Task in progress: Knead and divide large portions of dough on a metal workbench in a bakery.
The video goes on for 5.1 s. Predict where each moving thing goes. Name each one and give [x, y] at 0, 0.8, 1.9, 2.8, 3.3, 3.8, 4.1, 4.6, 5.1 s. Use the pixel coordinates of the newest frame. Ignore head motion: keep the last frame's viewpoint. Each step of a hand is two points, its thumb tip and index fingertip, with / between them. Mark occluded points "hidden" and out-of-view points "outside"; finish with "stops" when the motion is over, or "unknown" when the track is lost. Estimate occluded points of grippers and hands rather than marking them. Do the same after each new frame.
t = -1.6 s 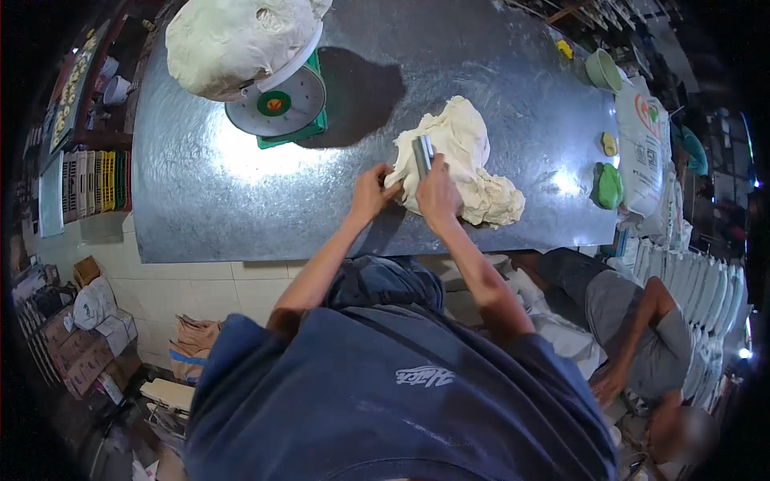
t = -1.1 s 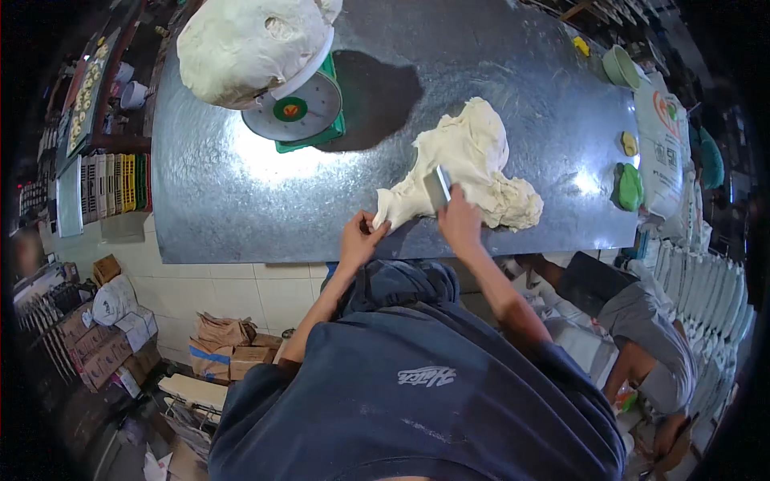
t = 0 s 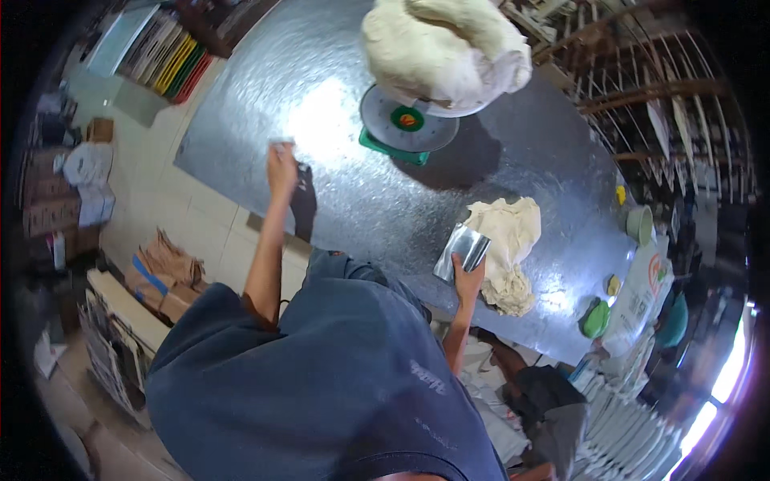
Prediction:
metal dough scraper: [462, 254] [500, 293] [475, 197] [499, 242] [513, 278] [511, 251] stops
large dough portion: [505, 234] [495, 242] [493, 239] [493, 239] [495, 238] [480, 236] stops
left hand: [287, 142]/[285, 147] [486, 232]/[491, 205] [498, 122]/[498, 107] [449, 257]/[447, 234] [464, 277]/[458, 256] [472, 216]/[470, 201] [501, 88]/[515, 51] [486, 80]/[503, 75] unknown
right hand: [455, 254]/[479, 244] [496, 289]/[516, 286] [466, 199]/[487, 197] [498, 235]/[522, 233] [513, 269]/[532, 268] [518, 245]/[544, 253] [558, 124]/[558, 131] [514, 14]/[507, 29] [484, 20]/[487, 39]

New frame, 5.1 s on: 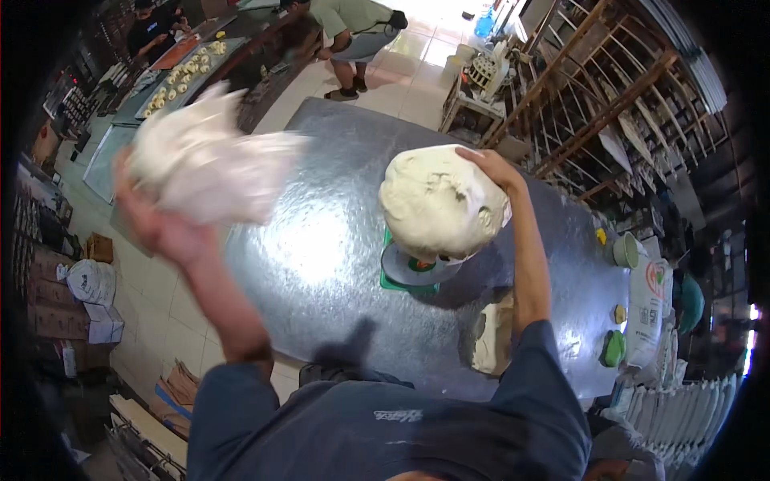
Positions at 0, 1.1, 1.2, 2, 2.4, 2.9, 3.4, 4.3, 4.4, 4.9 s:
large dough portion: [443, 202] [300, 297] [298, 293] [344, 318] [300, 304] [281, 296] [284, 251] [305, 279] [306, 285] [319, 149]
left hand: [145, 174]/[157, 143] [291, 291]/[268, 271] [287, 278]/[272, 261] [327, 341]/[319, 341] [234, 316]/[254, 326] [280, 272]/[263, 244] [273, 243]/[284, 224] [237, 284]/[253, 288] [252, 282]/[269, 284] [256, 140]/[281, 139]
right hand: [458, 155]/[461, 166] [277, 285]/[306, 251] [277, 279]/[305, 244] [338, 368]/[358, 352] [357, 248]/[371, 241] [278, 287]/[324, 268] [269, 255]/[295, 210] [369, 296]/[368, 298] [363, 292]/[355, 293] [374, 157]/[354, 155]

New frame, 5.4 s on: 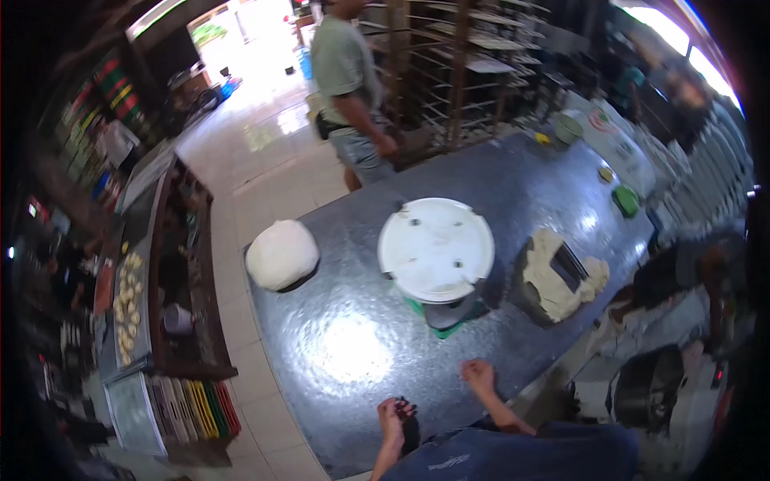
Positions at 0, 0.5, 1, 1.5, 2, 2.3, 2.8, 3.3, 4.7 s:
metal dough scraper: [569, 267] [552, 273] [599, 272] [518, 271] [563, 300] [535, 297] [522, 231] [524, 259] [544, 270]
large dough portion: [550, 277] [550, 277] [544, 277] [521, 324] [541, 313] [518, 328] [499, 284] [429, 241] [428, 249]
left hand: [391, 397]/[396, 399] [466, 312]/[458, 311] [539, 241]/[522, 237] [498, 353]/[482, 355] [530, 327]/[501, 300] [491, 340]/[475, 338] [439, 271]/[442, 260] [380, 262]/[333, 262] [553, 284]/[540, 283]
right hand: [462, 360]/[463, 365] [545, 274]/[555, 257] [600, 279]/[607, 271] [526, 281]/[527, 272] [568, 307]/[572, 294] [539, 308]/[542, 300] [521, 259]/[508, 252] [528, 258]/[527, 255] [546, 278]/[552, 261]

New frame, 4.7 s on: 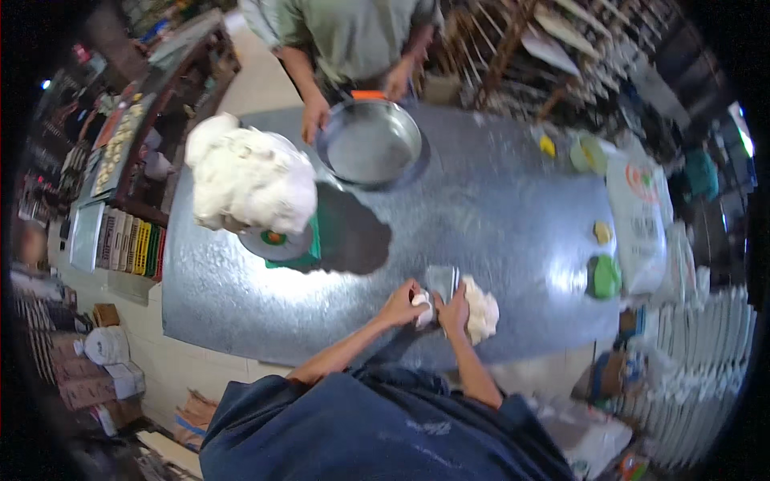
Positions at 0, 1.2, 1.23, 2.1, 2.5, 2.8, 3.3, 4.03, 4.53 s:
metal dough scraper: [443, 284] [453, 292] [452, 292] [476, 298] [199, 251] [175, 240] [302, 271] [499, 301] [478, 312]
tiny dough piece: hidden hidden hidden hidden hidden [231, 223] [215, 282] hidden hidden
left hand: [427, 303]/[417, 292] [338, 289]/[341, 290] [344, 288]/[345, 289] [353, 263]/[348, 257] [242, 216]/[216, 201] [240, 233]/[232, 225] [226, 280]/[214, 282] [436, 338]/[436, 327] [224, 215]/[206, 203]
right hand: [439, 294]/[462, 282] [454, 286]/[490, 275] [454, 287]/[490, 275] [482, 287]/[498, 275] [262, 236]/[272, 212] [236, 237]/[227, 221] [332, 280]/[333, 265] [493, 301]/[516, 300] [429, 210]/[447, 203]

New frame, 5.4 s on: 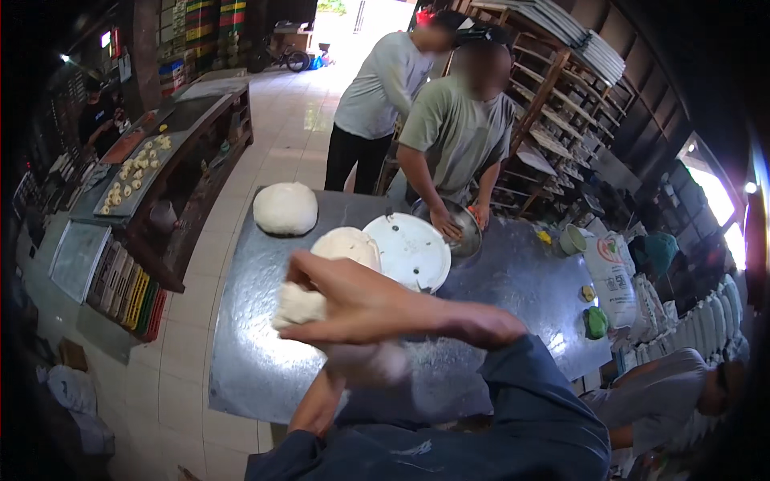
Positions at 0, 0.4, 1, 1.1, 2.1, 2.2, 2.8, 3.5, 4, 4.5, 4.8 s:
large dough portion: [340, 295] [287, 368] [269, 358] [273, 355] [286, 325] [295, 307] [289, 352] [287, 342] [277, 317] [302, 404] [277, 356]
left hand: [357, 307]/[334, 281] [243, 390]/[223, 386] [278, 379]/[248, 381] [286, 378]/[250, 369] [271, 345]/[269, 328] [285, 362]/[275, 323] [221, 391]/[236, 396] [297, 326]/[285, 307] [275, 344]/[272, 307] [237, 394]/[243, 399] [223, 378]/[231, 381]
right hand: [289, 333]/[297, 282] [279, 272]/[290, 255] [284, 380]/[292, 348] [271, 380]/[280, 339] [285, 354]/[308, 328] [299, 354]/[324, 317] [343, 327]/[354, 317] [298, 330]/[324, 314] [280, 345]/[292, 306] [340, 357]/[346, 347] [335, 351]/[338, 346]

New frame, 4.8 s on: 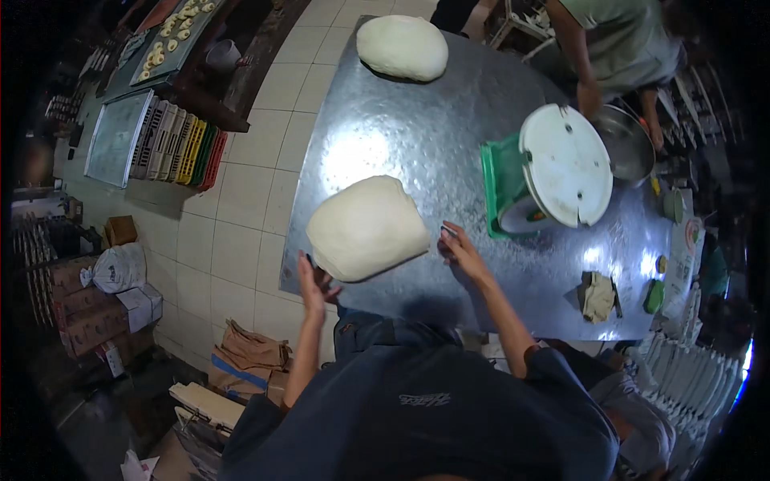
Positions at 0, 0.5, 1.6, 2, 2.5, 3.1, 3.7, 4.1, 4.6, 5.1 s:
metal dough scraper: [616, 299] [616, 299] [616, 299] [616, 299] [616, 299] [616, 299] [612, 295] [605, 321] [584, 287] [621, 314]
green dial scale with white platter: [545, 176] [545, 176] [538, 180] [532, 260] [641, 237] [657, 247] [669, 235] stops
large dough portion: [368, 228] [359, 187] [398, 141] stops
small rough dough lump: [598, 297] [598, 297] [598, 297] [598, 297] [598, 297] [598, 297] [598, 297] [599, 306] [575, 306] [587, 306]
left hand: [299, 258]/[306, 253] [285, 170]/[316, 161] [493, 205]/[475, 172] [485, 287]/[482, 268] [588, 249]/[588, 233] [652, 253]/[653, 237] [575, 259]/[564, 244] [585, 300]/[577, 286] [560, 319]/[552, 310] [551, 304]/[537, 281]
right hand: [442, 238]/[442, 228] [428, 168]/[404, 173] [545, 194]/[539, 192] [556, 262]/[541, 263] [650, 267]/[637, 265] [656, 272]/[649, 268] [596, 286]/[595, 286] [602, 314]/[608, 313] [570, 293]/[577, 287] [601, 310]/[610, 308]

